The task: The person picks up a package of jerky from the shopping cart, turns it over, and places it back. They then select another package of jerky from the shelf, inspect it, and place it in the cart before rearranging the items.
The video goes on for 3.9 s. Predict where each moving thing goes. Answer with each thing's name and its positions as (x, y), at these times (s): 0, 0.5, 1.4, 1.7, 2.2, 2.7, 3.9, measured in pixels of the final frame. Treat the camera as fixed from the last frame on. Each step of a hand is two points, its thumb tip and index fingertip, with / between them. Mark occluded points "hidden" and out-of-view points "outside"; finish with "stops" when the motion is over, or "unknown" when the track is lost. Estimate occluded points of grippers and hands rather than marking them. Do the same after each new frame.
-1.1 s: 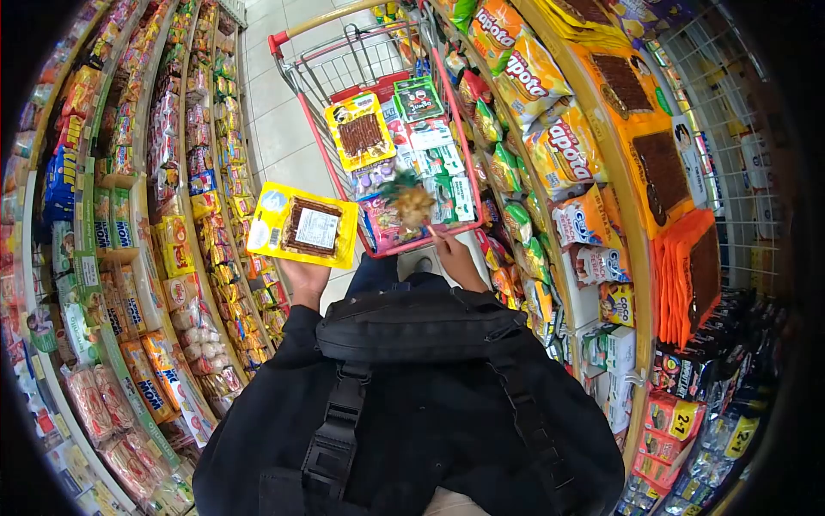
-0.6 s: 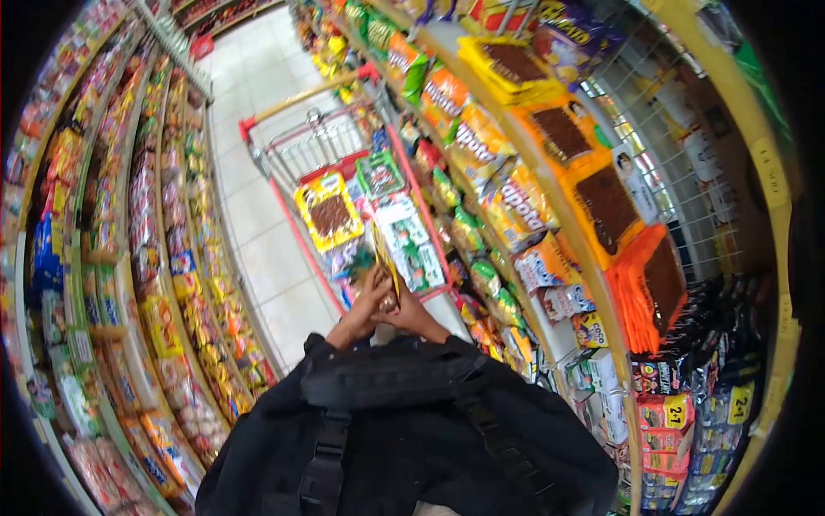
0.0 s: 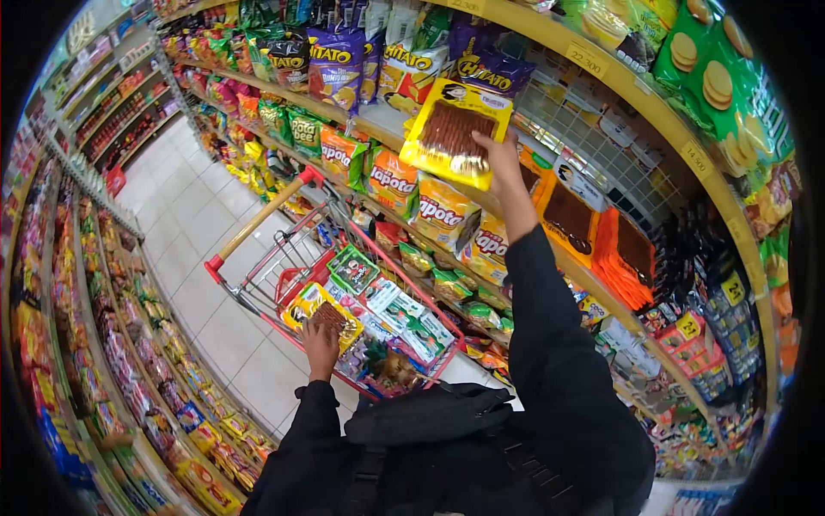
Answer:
yellow jerky package: (455, 132) (445, 131) (443, 129) (446, 131) (435, 131) (429, 131) (464, 127)
left hand: (333, 331)/(328, 325) (329, 330)/(325, 322) (330, 331)/(326, 326) (329, 330)/(326, 326) (329, 330)/(326, 329) (329, 329)/(326, 328) (429, 139)/(425, 114)
right hand: (474, 132)/(492, 124) (447, 129)/(452, 117) (429, 114)/(458, 112) (432, 113)/(460, 112) (418, 123)/(431, 110) (408, 134)/(425, 111) (453, 157)/(481, 140)

